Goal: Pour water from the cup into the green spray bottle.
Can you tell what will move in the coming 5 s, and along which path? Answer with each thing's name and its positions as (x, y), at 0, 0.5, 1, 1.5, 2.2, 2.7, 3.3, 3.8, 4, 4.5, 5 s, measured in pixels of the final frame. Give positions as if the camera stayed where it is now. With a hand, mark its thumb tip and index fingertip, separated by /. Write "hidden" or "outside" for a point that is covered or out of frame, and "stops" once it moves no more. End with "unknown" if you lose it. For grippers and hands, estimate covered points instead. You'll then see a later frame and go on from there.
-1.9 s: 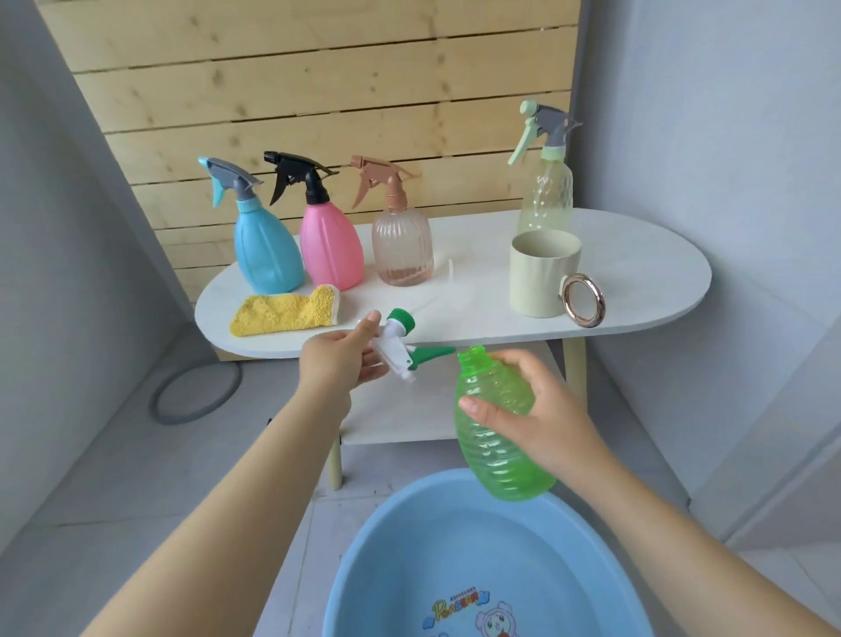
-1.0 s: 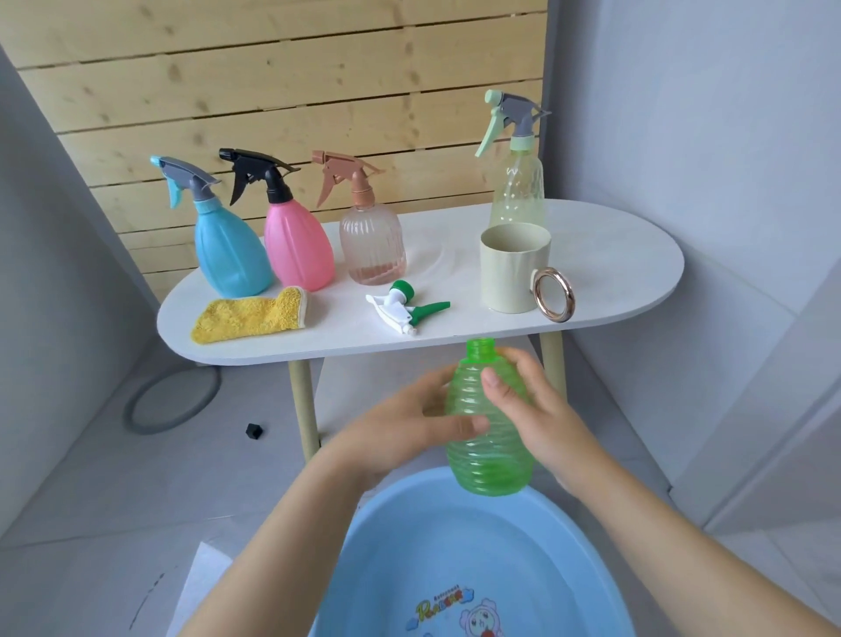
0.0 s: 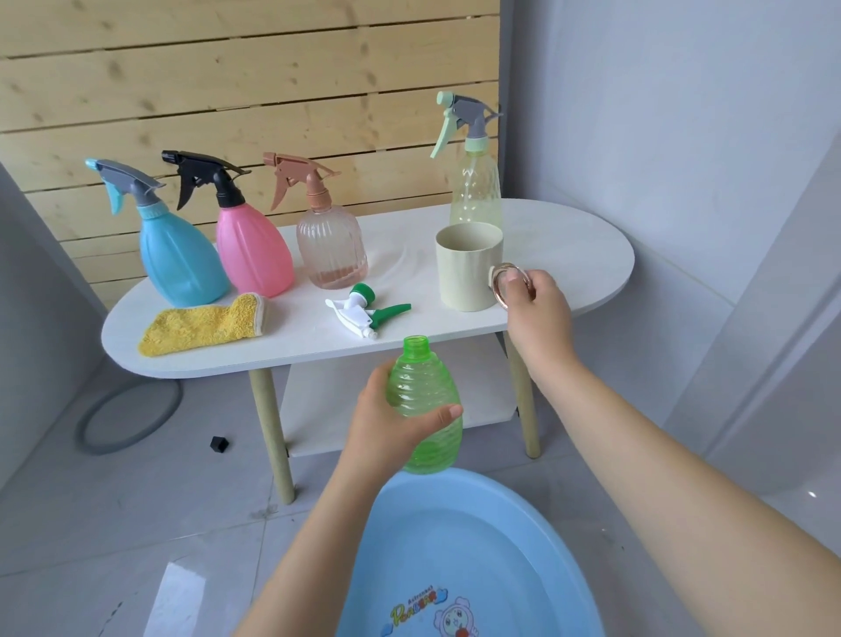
green ribbed spray bottle: (424, 406) (406, 479) (387, 603) outside outside outside (390, 625) stops
cream cup with metal ring handle: (469, 265) (475, 329) (440, 504) (438, 571) (452, 597) (442, 601) (411, 528) (400, 533) (399, 530) (396, 526) (394, 522)
left hand: (461, 408)/(416, 363) (446, 493)/(403, 423) (426, 621)/(384, 546) outside/(357, 602) outside/(365, 627) outside/(366, 622) outside/(384, 574) stops
right hand: (512, 270)/(507, 287) (515, 349)/(496, 378) (491, 496)/(501, 526) (459, 552)/(497, 572) (464, 603)/(487, 600) (459, 588)/(496, 597) (436, 526)/(482, 547) (420, 545)/(461, 560) (422, 544)/(461, 555) (420, 541)/(459, 550) (419, 542)/(457, 547)

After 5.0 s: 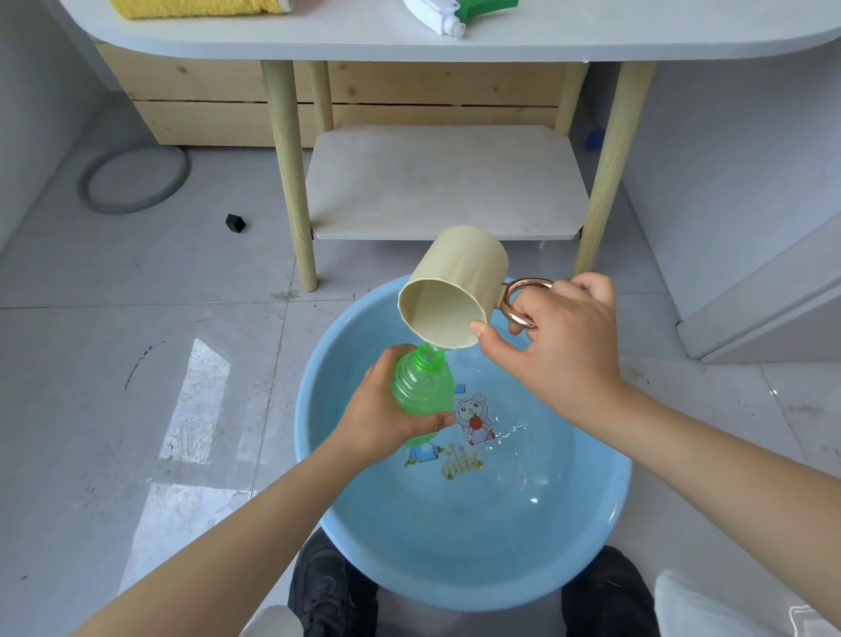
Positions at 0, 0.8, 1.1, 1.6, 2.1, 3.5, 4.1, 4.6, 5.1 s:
green ribbed spray bottle: (423, 391) (420, 392) (420, 392) (420, 392) (414, 394) (420, 409) (430, 403) stops
cream cup with metal ring handle: (453, 286) (442, 284) (440, 282) (436, 283) (471, 296) (486, 353) (467, 315) (462, 314) (462, 309)
left hand: (455, 416)/(420, 348) (452, 414)/(417, 350) (452, 414)/(416, 349) (453, 416)/(417, 350) (447, 419)/(410, 353) (449, 434)/(416, 377) (463, 427)/(427, 365) stops
right hand: (478, 314)/(521, 327) (471, 318)/(519, 327) (471, 316)/(519, 324) (467, 316)/(517, 325) (478, 316)/(522, 335) (504, 351)/(539, 374) (493, 327)/(537, 356) (485, 331)/(528, 361) (486, 331)/(526, 356)

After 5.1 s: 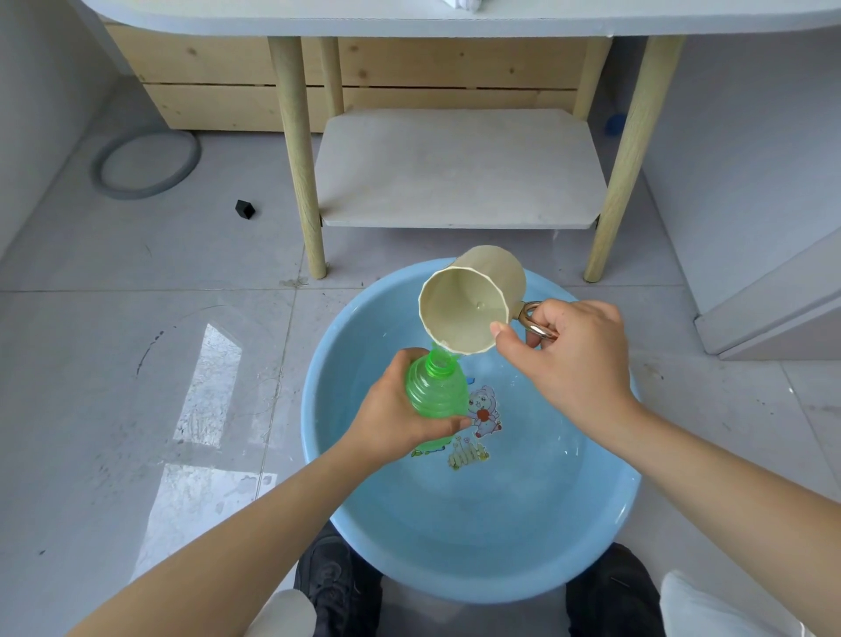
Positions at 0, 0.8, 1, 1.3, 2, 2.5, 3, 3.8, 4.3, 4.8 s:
cream cup with metal ring handle: (472, 299) (471, 296) (470, 294) (468, 292) (461, 291) (456, 293) (456, 296) (509, 357) (490, 384) (493, 323)
left hand: (470, 419)/(433, 357) (468, 422)/(433, 360) (468, 422)/(432, 359) (467, 423)/(432, 361) (465, 426)/(432, 364) (465, 424)/(431, 362) (464, 423)/(428, 362) (454, 429)/(419, 369) (456, 423)/(426, 366) (461, 426)/(428, 366)
right hand: (497, 323)/(537, 349) (494, 326)/(537, 344) (495, 326)/(538, 344) (491, 325)/(537, 340) (488, 329)/(537, 342) (487, 332)/(534, 343) (487, 334)/(534, 346) (525, 395)/(556, 390) (506, 381)/(551, 398) (519, 334)/(575, 359)

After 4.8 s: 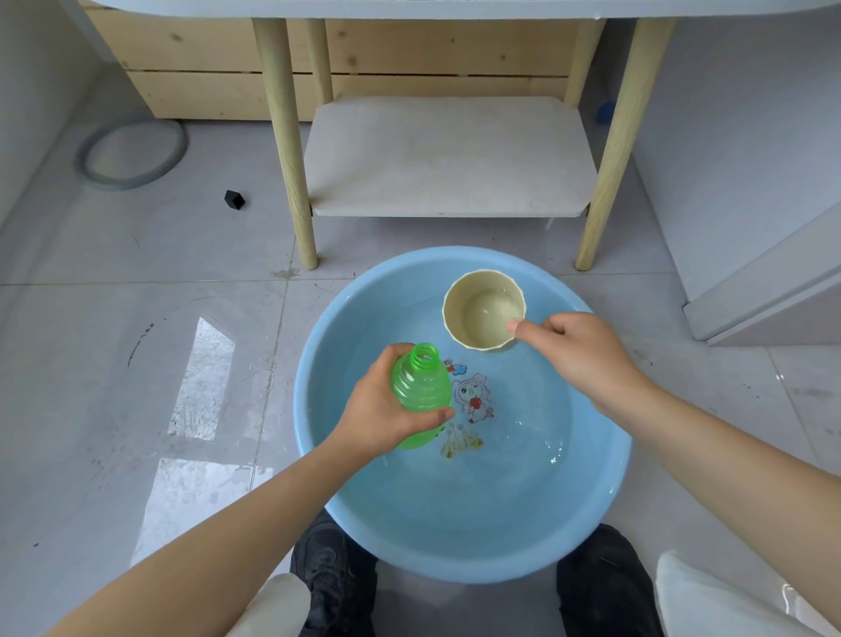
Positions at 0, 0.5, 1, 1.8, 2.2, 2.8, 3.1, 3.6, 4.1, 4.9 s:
green ribbed spray bottle: (420, 391) (426, 392) (427, 391) (425, 391) (424, 391) (423, 388) (423, 387) (421, 387) (418, 387) (413, 170)
cream cup with metal ring handle: (484, 310) (458, 297) (458, 288) (450, 282) (445, 282) (440, 282) (436, 280) (435, 281) (474, 275) (581, 56)
left hand: (453, 412)/(420, 354) (459, 412)/(427, 354) (459, 412)/(427, 353) (456, 412)/(425, 354) (458, 411)/(422, 351) (458, 409)/(420, 346) (456, 405)/(420, 345) (457, 403)/(419, 345) (453, 407)/(416, 349) (473, 187)/(413, 96)
right hand: (509, 321)/(564, 344) (477, 317)/(528, 343) (479, 321)/(525, 336) (477, 318)/(523, 332) (474, 318)/(520, 331) (472, 319)/(520, 330) (468, 319)/(518, 328) (467, 319)/(519, 328) (488, 307)/(538, 334) outside/(690, 104)

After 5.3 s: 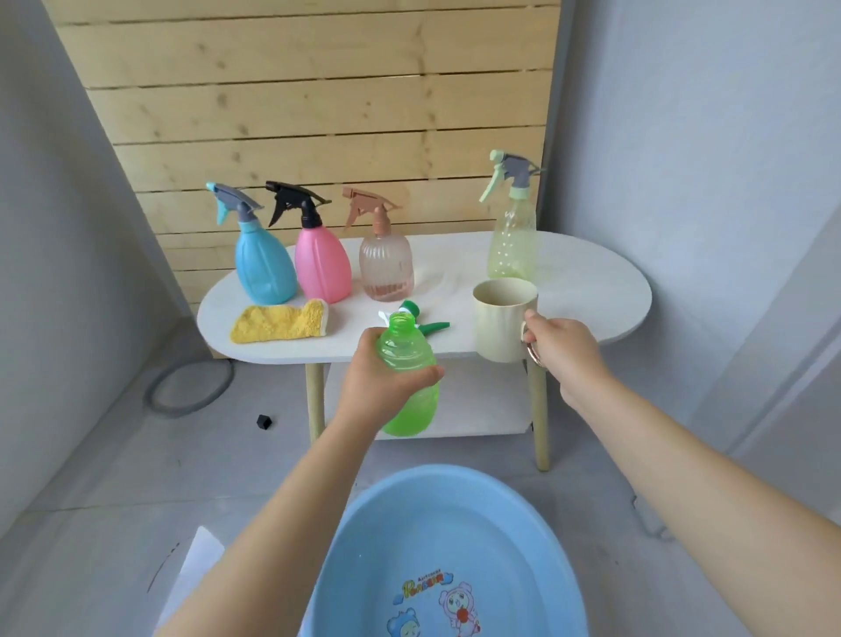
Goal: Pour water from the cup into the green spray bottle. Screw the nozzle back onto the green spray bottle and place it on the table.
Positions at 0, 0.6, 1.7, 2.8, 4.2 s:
green ribbed spray bottle: (407, 373) (416, 365) (370, 390) (390, 452) (411, 450)
white and green spray nozzle: (411, 319) (411, 319) (405, 315) (470, 276) (420, 393)
cream cup with metal ring handle: (505, 319) (503, 296) stops
left hand: (442, 368)/(401, 336) (452, 357)/(407, 328) (401, 384)/(361, 349) (421, 461)/(388, 415) (443, 451)/(409, 412)
right hand: (530, 309)/(527, 342) (515, 300)/(530, 328) (395, 323)/(403, 310) (472, 244)/(455, 267) (397, 370)/(400, 372)

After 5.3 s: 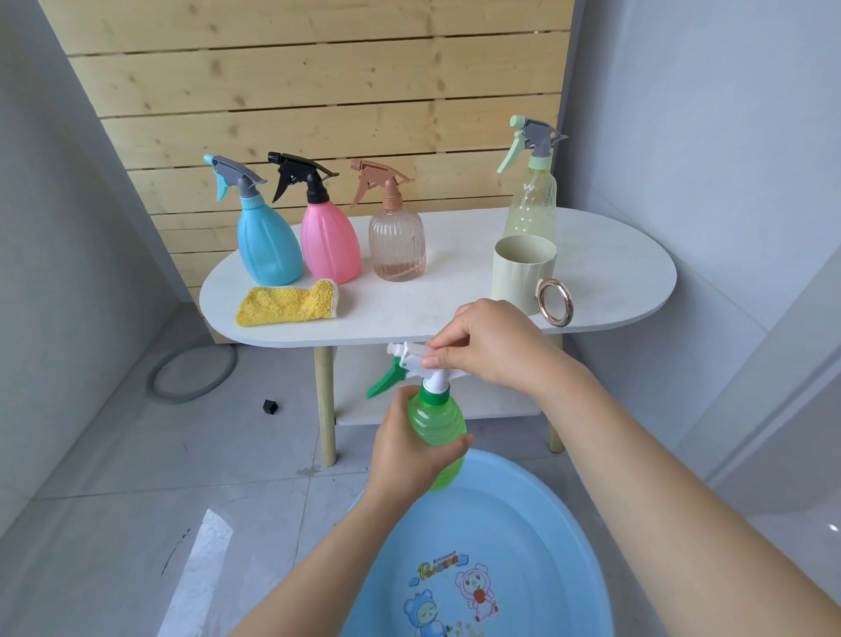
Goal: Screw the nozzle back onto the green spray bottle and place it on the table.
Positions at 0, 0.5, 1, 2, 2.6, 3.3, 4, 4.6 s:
green ribbed spray bottle: (436, 436) (435, 440) (436, 448) (430, 433) (433, 430) (434, 443) (431, 431) (423, 424)
white and green spray nozzle: (423, 366) (433, 369) (429, 370) (437, 379) (416, 359) (413, 361) (429, 359) (425, 354)
left hand: (471, 433)/(431, 393) (471, 437)/(428, 396) (470, 455)/(439, 407) (461, 437)/(428, 390) (466, 432)/(430, 384) (465, 450)/(437, 392) (464, 436)/(429, 376) (456, 415)/(414, 375)
right hand: (416, 357)/(418, 344) (422, 363)/(402, 348) (443, 371)/(400, 352) (404, 352)/(411, 361) (390, 358)/(421, 349) (440, 360)/(368, 330) (411, 369)/(426, 350) (381, 337)/(441, 339)

